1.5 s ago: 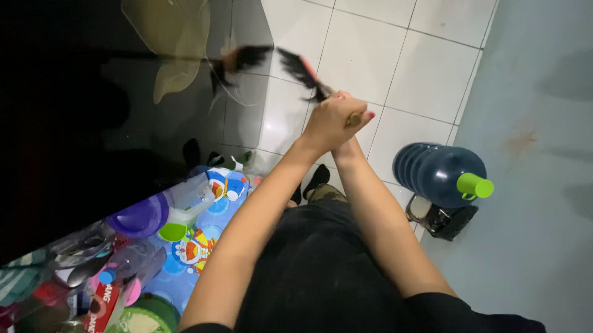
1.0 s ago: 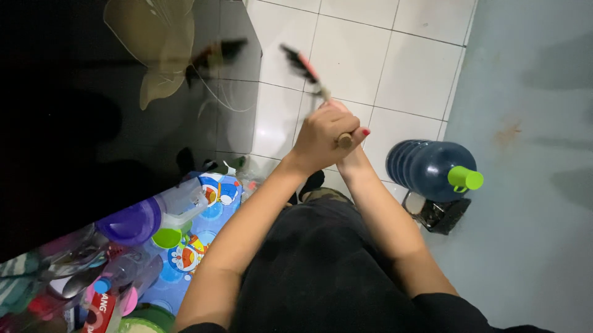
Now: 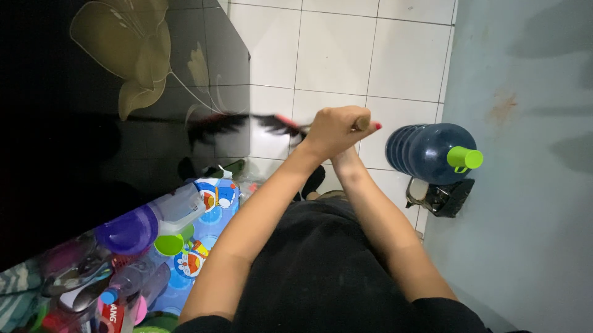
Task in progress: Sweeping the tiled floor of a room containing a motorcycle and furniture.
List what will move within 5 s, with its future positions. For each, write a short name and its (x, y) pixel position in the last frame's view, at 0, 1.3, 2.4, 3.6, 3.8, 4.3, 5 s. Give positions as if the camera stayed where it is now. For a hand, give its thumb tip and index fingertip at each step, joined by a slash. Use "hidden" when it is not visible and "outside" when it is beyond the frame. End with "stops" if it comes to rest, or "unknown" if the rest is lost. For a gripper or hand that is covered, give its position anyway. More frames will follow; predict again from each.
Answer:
broom with wooden handle and black bristles: (304, 130) (316, 162) (339, 102) (280, 126) (276, 96) (288, 23) (287, 47)
left hand: (380, 127)/(356, 128) (378, 134)/(351, 142) (373, 152)/(361, 147) (342, 85)/(321, 99) (341, 73)/(320, 85) (324, 46)/(310, 50) (350, 24)/(330, 38)
right hand: (329, 114)/(322, 120) (331, 127)/(319, 133) (339, 110)/(342, 117) (298, 98)/(297, 98) (300, 83)/(299, 87) (304, 35)/(303, 46) (344, 52)/(327, 59)

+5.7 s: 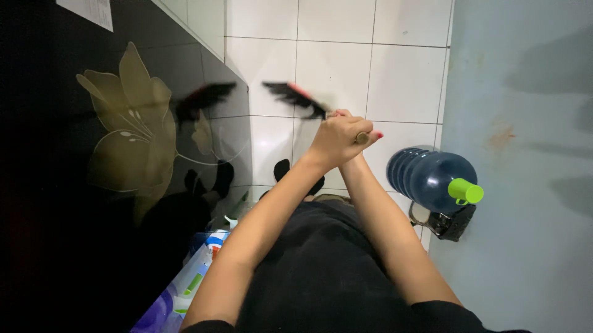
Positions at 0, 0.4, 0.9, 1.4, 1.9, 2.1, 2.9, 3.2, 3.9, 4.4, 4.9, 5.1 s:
broom with wooden handle and black bristles: (327, 111) (331, 90) (323, 140) (326, 157) (364, 97) (371, 76) (336, 97) (327, 118) (337, 58) (343, 97) (352, 134) (364, 100)
left hand: (380, 136)/(365, 135) (359, 144)/(352, 141) (404, 141)/(370, 146) (403, 138)/(379, 140) (386, 153)/(372, 148) (381, 139)/(374, 132) (342, 13)/(320, 45) (345, 72)/(325, 90) (350, 57)/(330, 83) (365, 40)/(337, 67) (360, 69)/(341, 91) (363, 58)/(340, 84)
right hand: (345, 105)/(341, 117) (328, 100)/(332, 109) (332, 132)/(329, 132) (357, 120)/(348, 123) (358, 106)/(360, 114) (360, 92)/(359, 97) (338, 95)/(332, 94) (326, 113)/(328, 116) (323, 61)/(312, 76) (342, 83)/(337, 79) (341, 103)/(341, 109) (346, 79)/(341, 81)

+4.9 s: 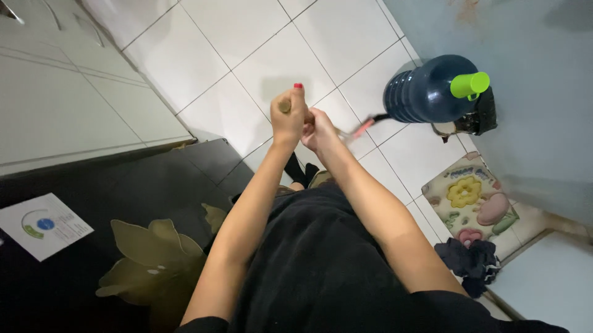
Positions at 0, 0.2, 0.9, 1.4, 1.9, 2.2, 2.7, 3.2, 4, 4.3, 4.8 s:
broom with wooden handle and black bristles: (335, 131) (323, 101) (360, 78) (350, 10) (400, 6) (395, 19) outside outside (375, 15) outside outside
left hand: (299, 84)/(298, 112) (294, 78)/(293, 110) (323, 46)/(329, 71) (345, 9)/(346, 40) outside outside outside outside outside outside outside
right hand: (307, 108)/(310, 113) (295, 90)/(291, 96) (329, 72)/(333, 79) (326, 32)/(326, 38) (367, 3)/(366, 6) (353, 13)/(357, 15) outside outside (331, 20)/(335, 22) outside outside

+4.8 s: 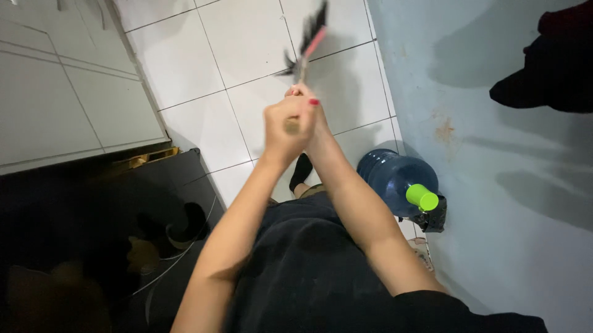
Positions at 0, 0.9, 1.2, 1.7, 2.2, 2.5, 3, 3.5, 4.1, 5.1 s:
broom with wooden handle and black bristles: (301, 76) (274, 133) (249, 113) (245, 168) (235, 192) (206, 170) (202, 133) (271, 158) (310, 129) (333, 87)
left hand: (311, 98)/(308, 116) (220, 121)/(230, 144) (235, 130)/(240, 144) (194, 153)/(196, 179) (183, 155)/(185, 178) (144, 147)/(156, 172) (206, 161)/(200, 180) (241, 134)/(237, 157) (273, 90)/(278, 115) (313, 44)/(304, 82)
right hand: (294, 87)/(298, 94) (253, 123)/(248, 130) (247, 114)/(248, 127) (241, 144)/(237, 152) (222, 159)/(217, 165) (192, 145)/(194, 156) (216, 130)/(215, 141) (269, 135)/(263, 140) (291, 109)/(289, 115) (313, 72)/(306, 72)

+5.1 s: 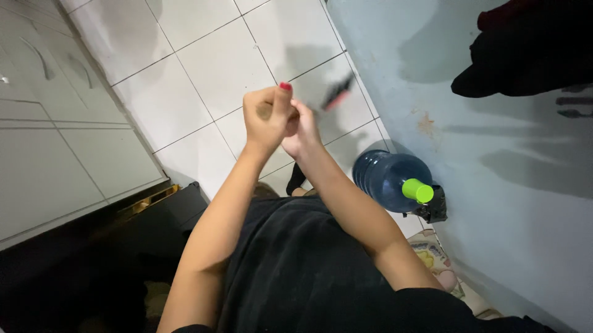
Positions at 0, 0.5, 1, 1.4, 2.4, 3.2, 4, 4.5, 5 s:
broom with wooden handle and black bristles: (312, 111) (340, 132) (307, 82) (279, 27) outside outside outside outside outside
left hand: (287, 83)/(285, 114) (312, 86)/(310, 110) (261, 38)/(267, 67) (264, 5)/(272, 31) outside outside outside outside outside
right hand: (292, 99)/(286, 101) (316, 111)/(317, 115) (276, 75)/(279, 80) (268, 35)/(264, 46) (263, 4)/(265, 8) outside outside outside outside

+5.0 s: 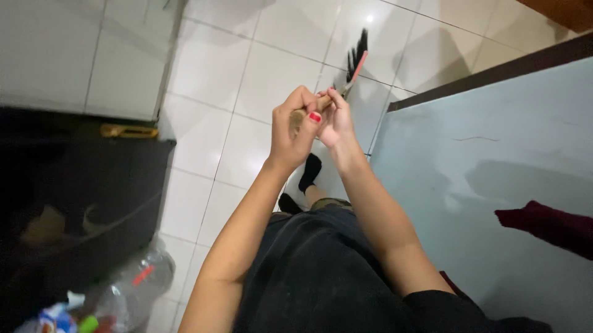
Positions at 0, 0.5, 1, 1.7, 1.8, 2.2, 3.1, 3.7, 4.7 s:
broom with wooden handle and black bristles: (329, 98) (253, 198) (239, 234) (284, 148) (274, 157) (232, 220) (263, 157) (251, 136) (161, 218)
left hand: (318, 108)/(313, 116) (269, 232)/(260, 221) (275, 205)/(263, 215) (306, 197)/(295, 198) (297, 206)/(284, 208) (280, 208)/(259, 221) (311, 163)/(294, 178) (267, 181)/(262, 187) (177, 194)/(171, 207)
right hand: (331, 88)/(323, 96) (272, 163)/(264, 168) (264, 177)/(259, 184) (290, 140)/(295, 145) (281, 149)/(287, 154) (261, 172)/(260, 178) (274, 148)/(272, 154) (260, 130)/(266, 137) (202, 170)/(197, 187)

